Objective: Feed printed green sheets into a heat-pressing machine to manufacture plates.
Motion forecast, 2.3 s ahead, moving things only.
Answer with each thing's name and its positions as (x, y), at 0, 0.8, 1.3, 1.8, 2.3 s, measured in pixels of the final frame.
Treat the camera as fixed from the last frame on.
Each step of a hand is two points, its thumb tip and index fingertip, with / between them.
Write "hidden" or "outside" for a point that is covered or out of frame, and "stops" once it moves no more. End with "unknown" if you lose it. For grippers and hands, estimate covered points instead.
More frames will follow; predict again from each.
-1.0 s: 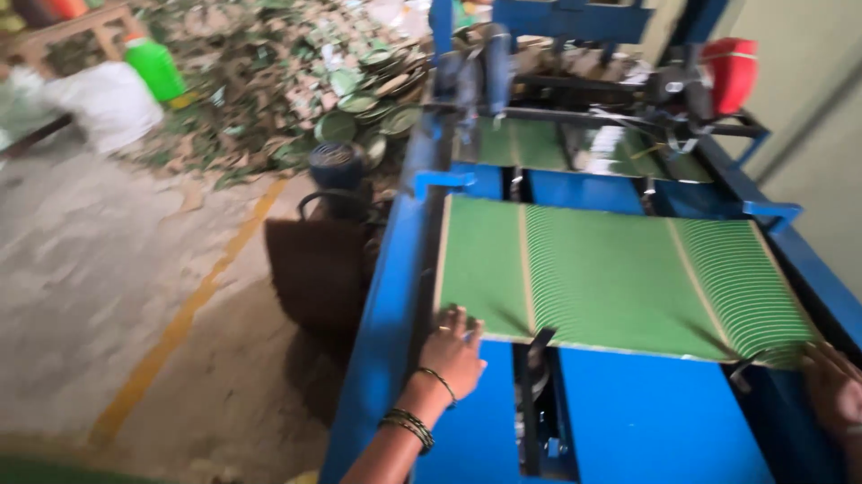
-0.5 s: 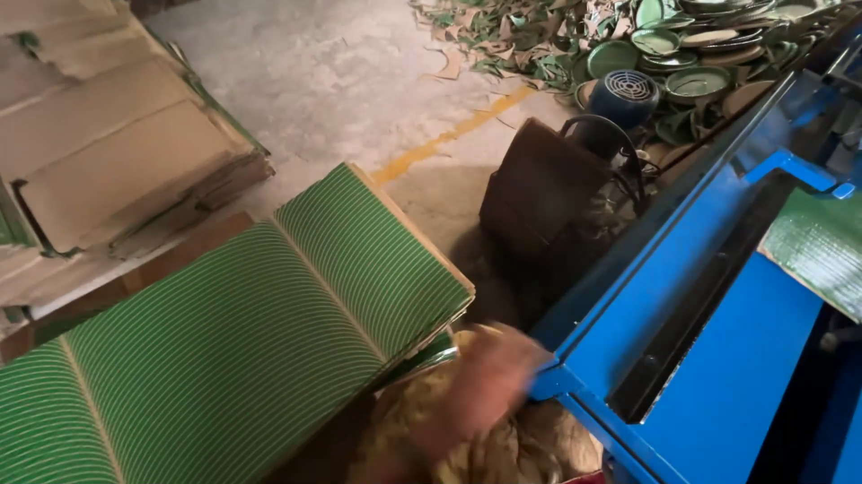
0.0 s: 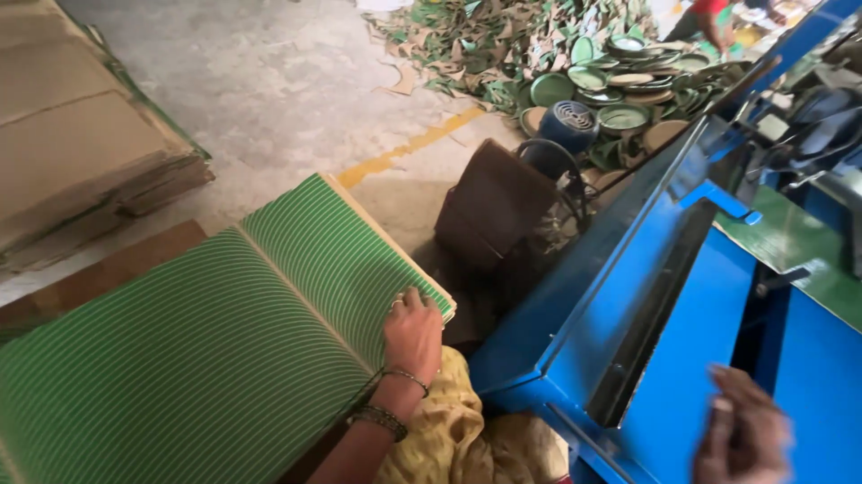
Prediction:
green printed sheet: (195, 356) (179, 353) (192, 337) (554, 269) outside
left hand: (425, 313)/(423, 309) (407, 342)/(379, 301) (399, 381)/(381, 329) unknown
right hand: (720, 395)/(711, 380) (444, 292)/(452, 290) (460, 282)/(469, 280) (495, 381)/(472, 341) outside

